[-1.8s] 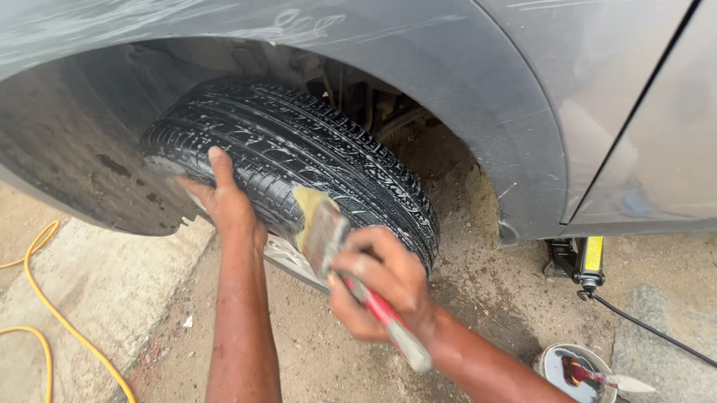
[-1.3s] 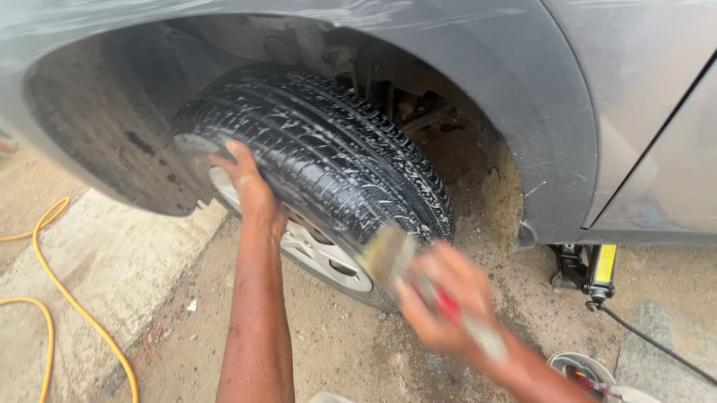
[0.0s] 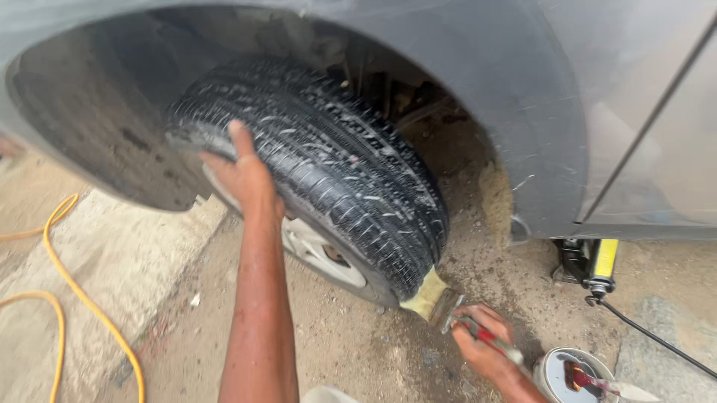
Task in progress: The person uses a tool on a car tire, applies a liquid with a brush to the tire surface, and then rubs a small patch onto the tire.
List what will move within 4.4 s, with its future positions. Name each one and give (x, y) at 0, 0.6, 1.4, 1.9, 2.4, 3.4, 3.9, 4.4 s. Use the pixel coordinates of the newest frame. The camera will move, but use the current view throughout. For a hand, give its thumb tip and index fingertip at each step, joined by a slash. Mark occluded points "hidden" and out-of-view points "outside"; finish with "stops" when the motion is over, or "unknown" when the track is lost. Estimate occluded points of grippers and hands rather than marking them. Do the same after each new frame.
wide paintbrush with red and grey handle: (459, 318) (479, 293) (464, 244) (482, 267) (465, 243) (413, 266) (414, 308) (458, 331)
left hand: (242, 126)/(203, 153) (255, 142)/(206, 159) (256, 144)/(206, 160) (245, 139)/(196, 162) (241, 142)/(194, 152) (251, 138)/(196, 146) (202, 102)/(172, 116) (293, 170)/(223, 175)
right hand: (454, 316)/(450, 309) (475, 289)/(472, 287) (454, 244)/(450, 231) (468, 262)/(463, 256) (462, 250)/(458, 248) (420, 291)/(420, 277) (404, 310)/(403, 306) (445, 322)/(440, 332)

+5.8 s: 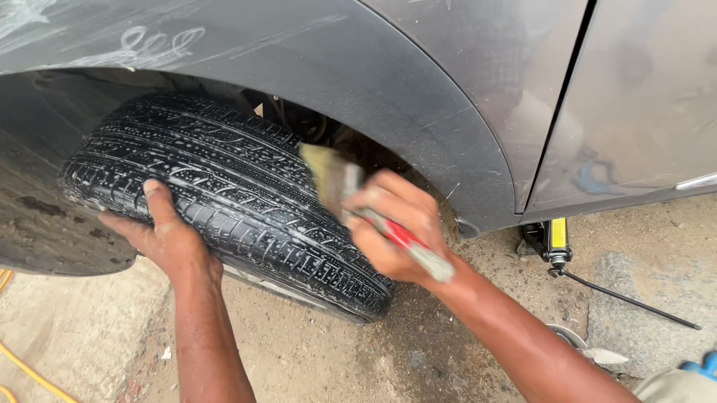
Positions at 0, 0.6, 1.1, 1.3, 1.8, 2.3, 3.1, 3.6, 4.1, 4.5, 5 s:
wide paintbrush with red and grey handle: (367, 213) (360, 208) (423, 252) (403, 237) (410, 236) (407, 283) (373, 337) (391, 335) (428, 337) (412, 331) (418, 297)
left hand: (153, 187)/(102, 215) (141, 183)/(92, 208) (75, 163)/(63, 200) (144, 188)/(103, 213) (176, 200)/(114, 217) (176, 196)/(112, 214) (182, 195)/(119, 210) (226, 210)/(147, 231) (100, 156)/(70, 190) (205, 210)/(134, 230) (178, 197)/(110, 217)
right hand: (378, 233)/(379, 231) (383, 240)/(379, 232) (418, 261)/(417, 255) (404, 248)/(405, 253) (411, 257)/(409, 250) (396, 291)/(393, 284) (371, 350)/(367, 338) (387, 349)/(386, 338) (406, 330)/(407, 332) (392, 335)/(394, 340) (411, 306)/(406, 295)

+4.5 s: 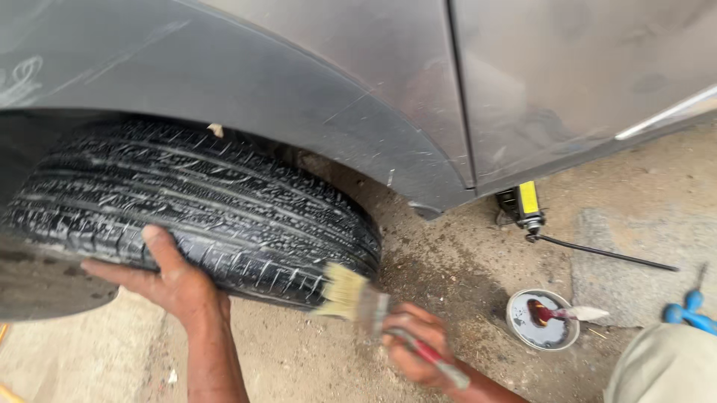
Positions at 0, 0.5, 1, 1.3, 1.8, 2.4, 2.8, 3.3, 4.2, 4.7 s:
wide paintbrush with red and grey handle: (388, 320) (384, 286) (346, 245) (412, 270) (279, 181) (388, 240) (410, 272) (413, 309) (346, 344) (385, 337)
left hand: (160, 232)/(92, 264) (130, 224)/(65, 255) (45, 212)/(30, 235) (121, 218)/(68, 248) (125, 220)/(77, 248) (166, 229)/(98, 265) (57, 209)/(35, 251) (26, 202)/(29, 237) (158, 237)/(92, 269) (50, 212)/(29, 244)
right hand: (369, 327)/(371, 332) (378, 296)/(372, 286) (341, 254)/(337, 246) (394, 271)/(391, 270) (288, 197)/(289, 191) (386, 252)/(382, 242) (395, 269)/(391, 268) (394, 307)/(393, 309) (345, 357)/(340, 346) (363, 334)/(354, 323)

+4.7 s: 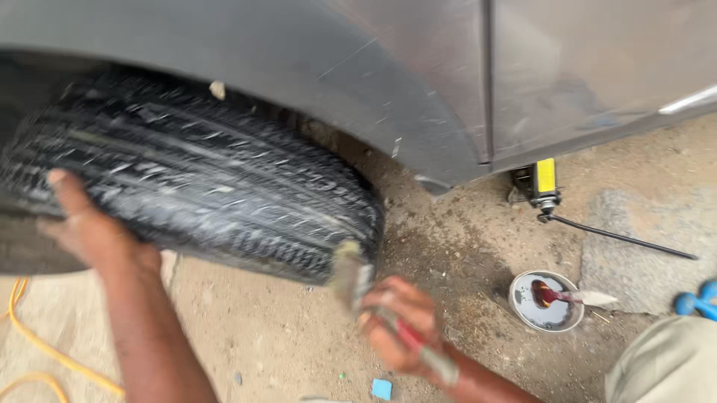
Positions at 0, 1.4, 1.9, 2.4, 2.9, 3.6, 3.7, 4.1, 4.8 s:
wide paintbrush with red and grey handle: (383, 311) (315, 197) (305, 180) (406, 232) (417, 245) (384, 248) (359, 254) (391, 301) (347, 329)
left hand: (42, 169)/(28, 200) (108, 187)/(51, 216) (103, 184)/(47, 212) outside/(13, 156) (93, 189)/(33, 208) (95, 187)/(44, 205) (96, 184)/(42, 201) (104, 185)/(48, 204) outside/(5, 173)
right hand: (362, 307)/(353, 296) (317, 215)/(312, 202) (318, 198)/(310, 186) (388, 233)/(384, 230) (396, 239)/(391, 240) (376, 258)/(370, 253) (366, 277)/(361, 269) (376, 304)/(372, 301) (350, 345)/(345, 332)

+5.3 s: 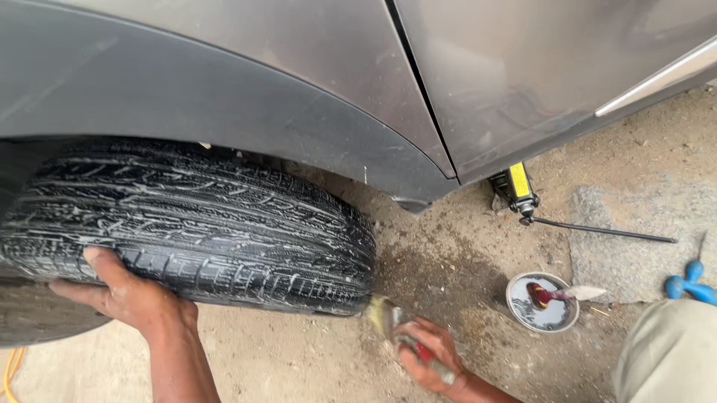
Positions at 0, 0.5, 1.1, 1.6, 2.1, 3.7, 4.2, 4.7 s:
black car tire: (193, 226) (197, 229) (198, 231) (188, 232) (180, 234) (197, 231) (205, 229) hidden
wide paintbrush with red and grey handle: (407, 338) (418, 331) (409, 330) (356, 250) (261, 211) (336, 341) (520, 325) (546, 297)
left hand: (91, 252)/(50, 284) (30, 245)/(7, 265) (108, 254)/(68, 287) (116, 255)/(76, 286) (81, 250)/(59, 279) (59, 247)/(47, 276) (67, 261)/(59, 267) unknown
right hand: (375, 333)/(378, 327) (396, 332)/(392, 317) (387, 339)/(381, 331) (360, 272)/(358, 268) (282, 234)/(274, 223) (343, 361)/(338, 350) (508, 336)/(507, 309) (532, 306)/(529, 292)

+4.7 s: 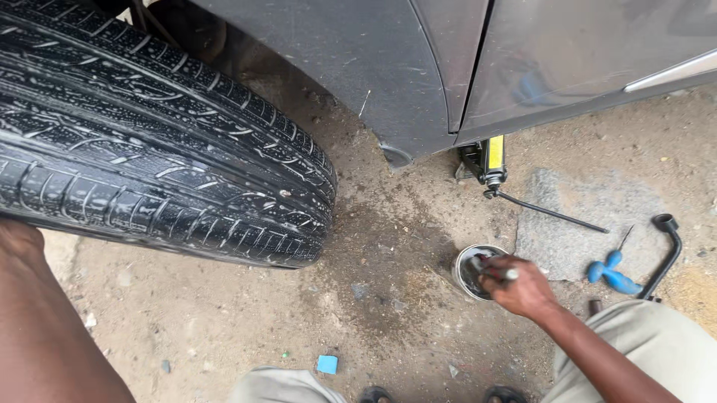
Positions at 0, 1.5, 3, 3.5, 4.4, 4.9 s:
black car tire: hidden (106, 149) (102, 140) (103, 137) (118, 141) (154, 133)
wide paintbrush with red and grey handle: (488, 269) (328, 192) (321, 192) (311, 205) (462, 234) (522, 270)
right hand: (475, 276)/(474, 262) (319, 198)/(314, 166) (306, 202)/(299, 168) (299, 212)/(292, 179) (466, 240)/(465, 210) (524, 264)/(545, 236)

